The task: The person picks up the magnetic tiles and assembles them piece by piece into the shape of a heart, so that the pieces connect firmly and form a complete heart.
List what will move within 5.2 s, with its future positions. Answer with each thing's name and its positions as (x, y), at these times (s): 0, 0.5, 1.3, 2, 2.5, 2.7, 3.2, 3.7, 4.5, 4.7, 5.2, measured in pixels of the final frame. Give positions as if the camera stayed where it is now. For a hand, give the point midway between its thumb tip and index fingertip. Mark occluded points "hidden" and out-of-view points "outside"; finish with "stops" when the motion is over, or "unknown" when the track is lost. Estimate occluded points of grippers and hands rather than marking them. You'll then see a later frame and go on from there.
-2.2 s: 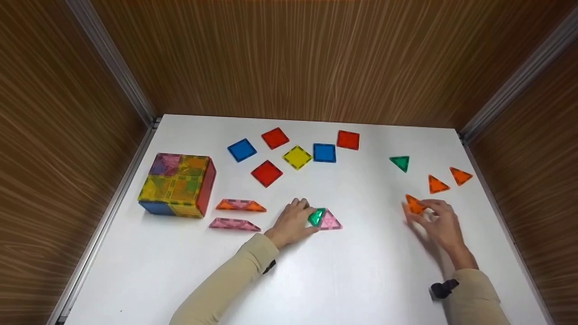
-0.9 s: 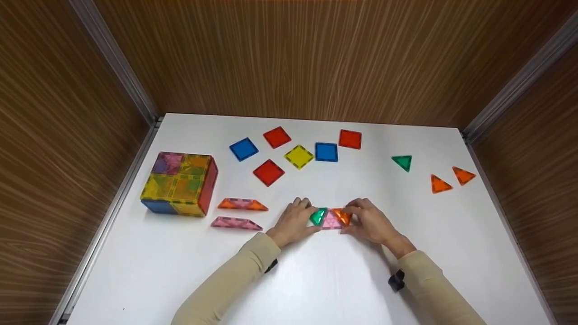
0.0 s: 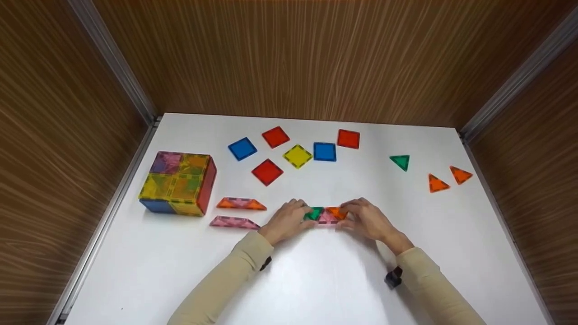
green triangle tile: (313, 214) (306, 213) (299, 206) stops
pink triangle tile: (326, 218) (320, 213) (311, 203) stops
orange triangle tile: (337, 213) (335, 212) (324, 207) stops
green triangle tile: (401, 162) (401, 162) (401, 162) (401, 162) (401, 162) (400, 161) (392, 175) (378, 194) (334, 226) stops
left hand: (320, 216) (313, 207) (302, 202) (301, 202) (301, 202) (301, 202) (300, 203) (301, 202) (301, 202) (301, 203) (303, 208)
right hand: (343, 217) (342, 210) (330, 207) (371, 184) (398, 170) (398, 169) (395, 181) (383, 202) (342, 230) (338, 232) (365, 219)

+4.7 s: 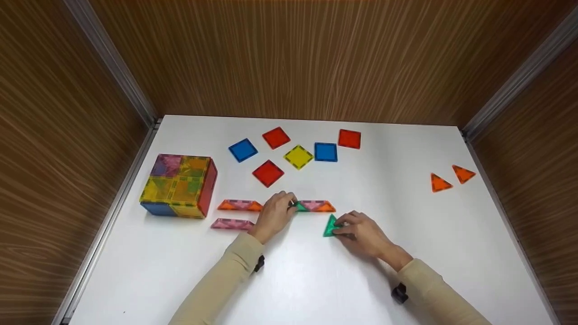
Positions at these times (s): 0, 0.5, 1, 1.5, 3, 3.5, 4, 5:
orange triangle tile: (439, 183) (439, 183) (439, 183) (438, 182) (364, 220) (345, 226) stops
left hand: (302, 204) (304, 209) (330, 233) (335, 230) (330, 238) stops
right hand: (340, 233) (367, 220) (419, 195) (437, 185) (369, 225) (350, 232) (346, 232) (441, 190)

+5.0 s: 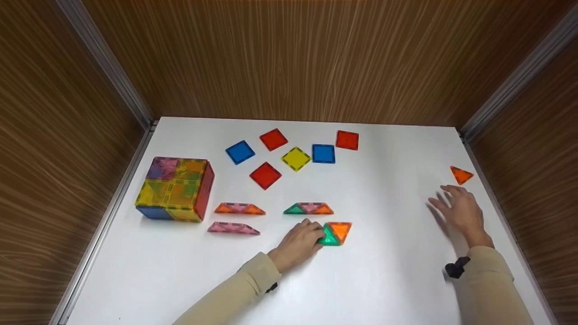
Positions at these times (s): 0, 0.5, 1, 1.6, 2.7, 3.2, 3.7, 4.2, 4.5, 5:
orange triangle tile: (461, 175) (461, 173) (459, 174) (450, 186) (429, 195) (407, 206) (374, 228) (362, 235) (360, 237) (354, 238)
right hand: (439, 192) (443, 180) (447, 181) (450, 188) (435, 197) (415, 208) (383, 229) (367, 237) (361, 237) (354, 237)

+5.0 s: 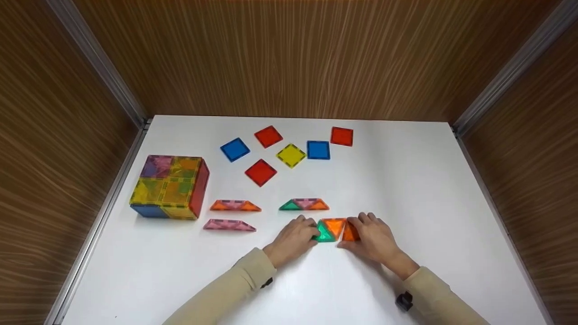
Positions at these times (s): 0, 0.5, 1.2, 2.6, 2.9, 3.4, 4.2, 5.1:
green triangle tile: (323, 233) (324, 234) (317, 238) (296, 231) stops
orange triangle tile: (335, 226) (334, 226) (330, 231) (309, 229) stops
orange triangle tile: (350, 233) (347, 233) (343, 235) (322, 232) stops
red square tile: (341, 136) (341, 136) (341, 136) (341, 136) (341, 136) (341, 136) (343, 138) (364, 169)
left hand: (323, 238) (329, 232) (326, 232) (306, 226) stops
right hand: (349, 231) (349, 228) (342, 231) (324, 225) (341, 197) (347, 165) (345, 154) (370, 179)

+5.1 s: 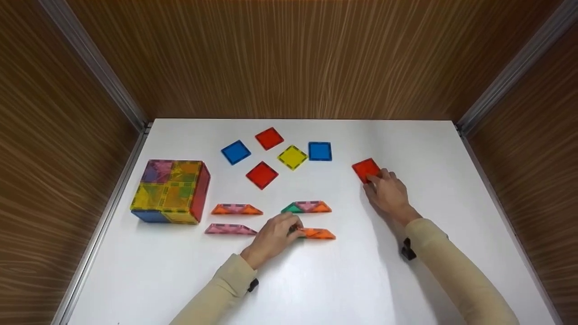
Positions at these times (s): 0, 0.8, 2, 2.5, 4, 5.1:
red square tile: (367, 171) (364, 169) (365, 195) (352, 213) (344, 221) (335, 221)
left hand: (309, 230) (308, 230) (310, 230) (315, 228) (301, 203) (307, 205)
right hand: (373, 180) (366, 167) (365, 190) (356, 208) (346, 217) (338, 213)

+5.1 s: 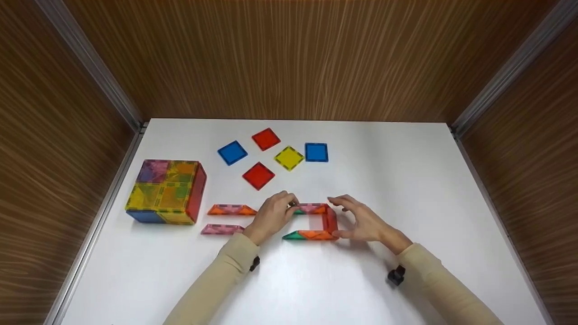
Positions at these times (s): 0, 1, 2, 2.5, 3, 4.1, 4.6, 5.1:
blue square tile: (316, 152) (316, 152) (342, 173) (343, 173) (346, 178) (319, 209) (311, 216) (317, 218)
right hand: (335, 213) (324, 166) (350, 185) (347, 176) (350, 183) (325, 213) (317, 220) (330, 220)

